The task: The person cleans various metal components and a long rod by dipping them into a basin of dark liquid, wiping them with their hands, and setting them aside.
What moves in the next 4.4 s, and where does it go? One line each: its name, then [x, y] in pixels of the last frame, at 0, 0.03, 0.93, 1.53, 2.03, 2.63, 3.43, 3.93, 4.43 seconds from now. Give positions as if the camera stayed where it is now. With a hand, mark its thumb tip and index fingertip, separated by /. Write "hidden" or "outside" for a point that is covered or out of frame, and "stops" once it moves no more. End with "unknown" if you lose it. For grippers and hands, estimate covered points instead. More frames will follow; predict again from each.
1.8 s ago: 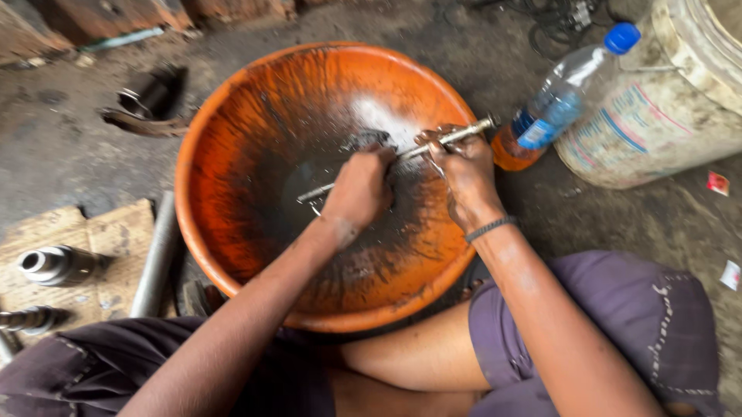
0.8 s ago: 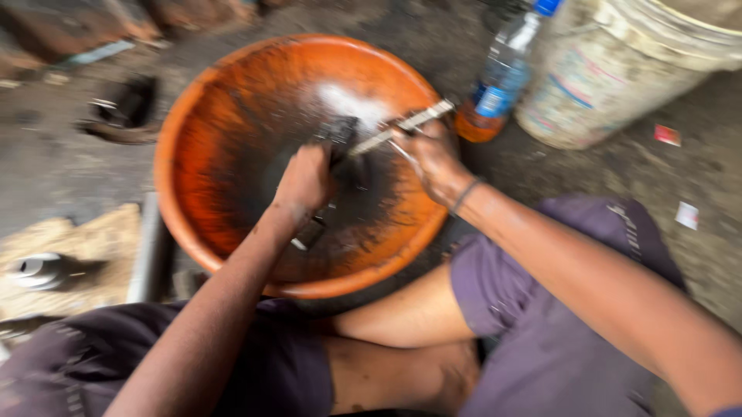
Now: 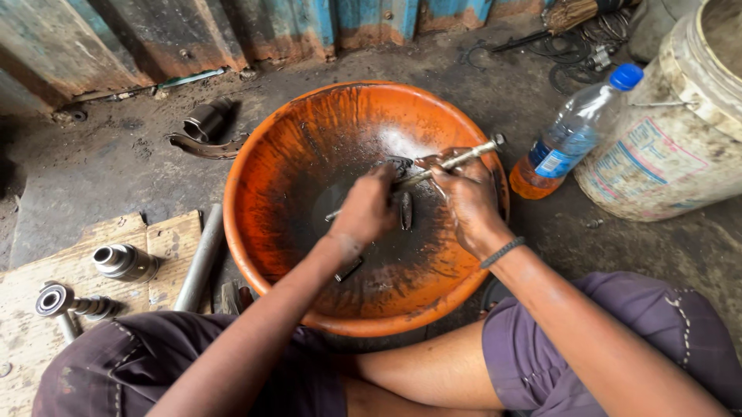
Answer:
long steel rod with bolt head: [415, 177] [415, 180] [422, 196] stops
small dark scrubbing pad: hidden hidden hidden hidden hidden [373, 201] [332, 193] [387, 205] [375, 209]
left hand: [385, 206]/[387, 185] [390, 202]/[393, 184] [377, 192]/[373, 189] [394, 221]/[408, 187] [384, 218]/[389, 193] [371, 213]/[375, 199] [318, 190]/[318, 176] [382, 213]/[379, 205] [369, 221]/[370, 209]
right hand: [436, 171]/[441, 160] [437, 172]/[443, 160] [465, 158]/[457, 167] [470, 159]/[464, 167] [467, 163]/[462, 171] [465, 164]/[463, 172] [467, 165]/[461, 173] [427, 187]/[425, 192] [422, 194]/[420, 192]

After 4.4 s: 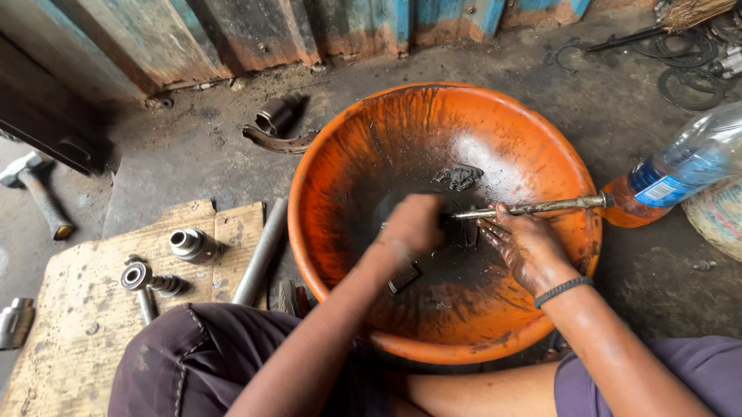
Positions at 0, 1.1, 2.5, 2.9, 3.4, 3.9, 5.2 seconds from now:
long steel rod with bolt head: [493, 212] [491, 210] [498, 220] [494, 212] [496, 211] [489, 200] [496, 191]
small dark scrubbing pad: [445, 219] [464, 214] [429, 184] [444, 211] [433, 212] [433, 202] [428, 203]
left hand: [437, 231]/[439, 218] [451, 223]/[459, 209] [436, 201]/[437, 189] [438, 225]/[445, 213] [440, 211]/[428, 210] [431, 212]/[428, 205] [427, 205]/[423, 197]
right hand: [500, 208]/[497, 205] [497, 207]/[492, 206] [496, 205]/[476, 217] [503, 198]/[486, 205] [504, 201]/[487, 204] [547, 246]/[525, 235] [492, 190]/[487, 191]

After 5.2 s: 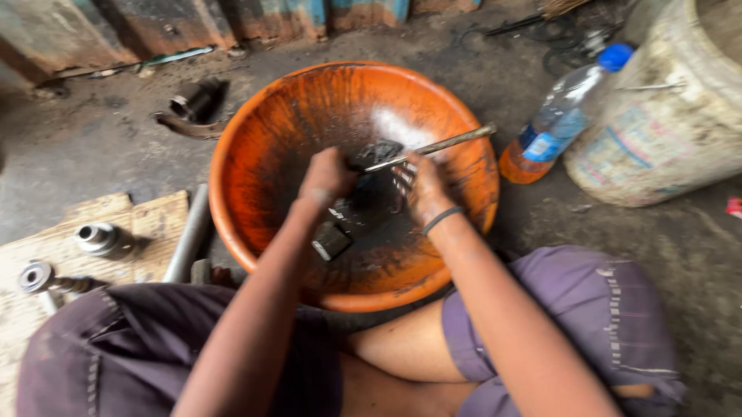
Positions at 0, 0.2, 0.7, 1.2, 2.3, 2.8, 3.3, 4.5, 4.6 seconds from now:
small dark scrubbing pad: [355, 170] [354, 167] [349, 170] [341, 174] [363, 167] [349, 172] hidden [349, 177] [343, 179]
left hand: [354, 171]/[350, 165] [351, 167]/[350, 161] [342, 167]/[337, 162] [332, 164]/[327, 162] [359, 171]/[360, 167] [336, 170]/[339, 171] [359, 183]/[360, 180] [330, 167]/[334, 168] [325, 171]/[327, 172]

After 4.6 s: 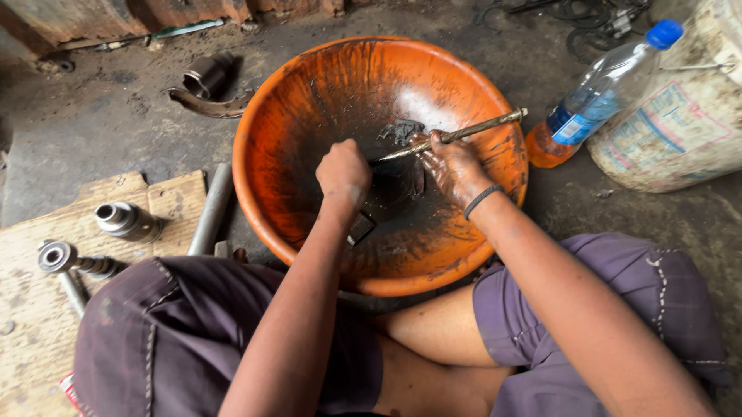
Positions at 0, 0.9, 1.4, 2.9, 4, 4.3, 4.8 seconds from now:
small dark scrubbing pad: [373, 166] hidden hidden [403, 157] [388, 138] [384, 133] [396, 152]
left hand: [355, 157]/[356, 158] [390, 166]/[394, 169] [420, 166]/[423, 171] [391, 162]/[395, 164] [393, 119]/[385, 117] [394, 137]/[388, 135] [384, 160]/[386, 155]
right hand: [432, 137]/[429, 133] [433, 147]/[436, 132] [431, 141]/[436, 136] [432, 138]/[435, 128] [500, 97]/[449, 118] [444, 119]/[435, 129] [442, 123]/[436, 128]

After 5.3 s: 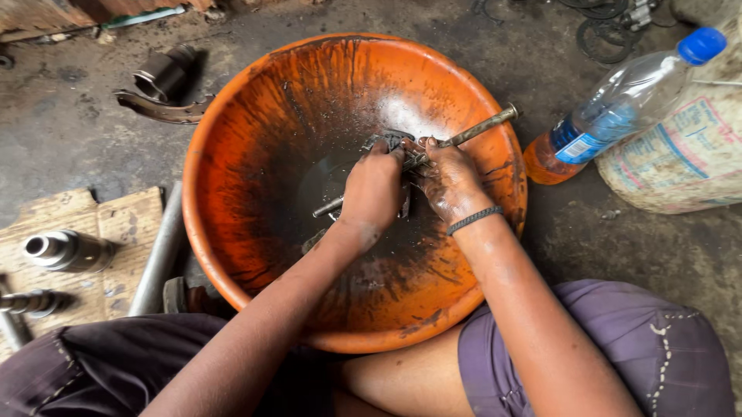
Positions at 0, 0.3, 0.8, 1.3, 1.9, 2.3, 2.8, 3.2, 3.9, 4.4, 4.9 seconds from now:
long steel rod with bolt head: [415, 162] [417, 162] [420, 157] [428, 154] [417, 157] [422, 161] [418, 168] [425, 168] [419, 161] [420, 161] [423, 156]
small dark scrubbing pad: [375, 181] [372, 182] [377, 173] [383, 164] [347, 168] [323, 171] [327, 172] [377, 171] hidden hidden hidden
left hand: [378, 175]/[399, 151] [353, 196]/[359, 192] [383, 182]/[392, 172] [364, 180]/[378, 161] [373, 184]/[385, 169] [313, 165]/[311, 162] [314, 171]/[315, 170] [365, 185]/[378, 176] [370, 191]/[381, 172] [390, 184]/[400, 162] [383, 187]/[404, 157]
right hand: [428, 144]/[419, 142] [429, 146]/[424, 145] [432, 141]/[426, 140] [433, 139]/[424, 139] [429, 143]/[426, 140] [436, 142]/[432, 141] [432, 145]/[434, 143] [435, 149]/[436, 143] [427, 142]/[430, 144] [430, 139]/[432, 135] [433, 134]/[439, 130]

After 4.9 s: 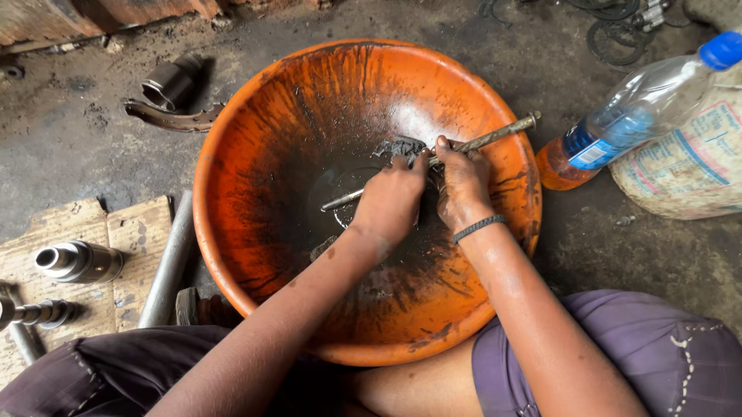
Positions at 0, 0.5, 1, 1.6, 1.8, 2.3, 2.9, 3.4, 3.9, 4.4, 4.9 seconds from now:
small dark scrubbing pad: hidden hidden hidden hidden [383, 184] [375, 180] [396, 176] [354, 173] hidden hidden hidden
left hand: [390, 195]/[411, 164] [388, 182]/[397, 170] [384, 180]/[399, 166] [391, 188]/[402, 167] [363, 191]/[365, 180] [362, 192]/[364, 181] [386, 203]/[385, 190] [333, 172]/[337, 170] [388, 188]/[392, 179] [403, 194]/[404, 182] [400, 190]/[407, 183]
right hand: [441, 140]/[446, 136] [445, 140]/[447, 139] [438, 142]/[441, 140] [439, 145]/[435, 144] [441, 145]/[437, 143] [441, 145]/[429, 156] [445, 139]/[431, 150] [437, 145]/[431, 154] [431, 148]/[427, 150] [428, 155]/[424, 153] [433, 153]/[432, 151]

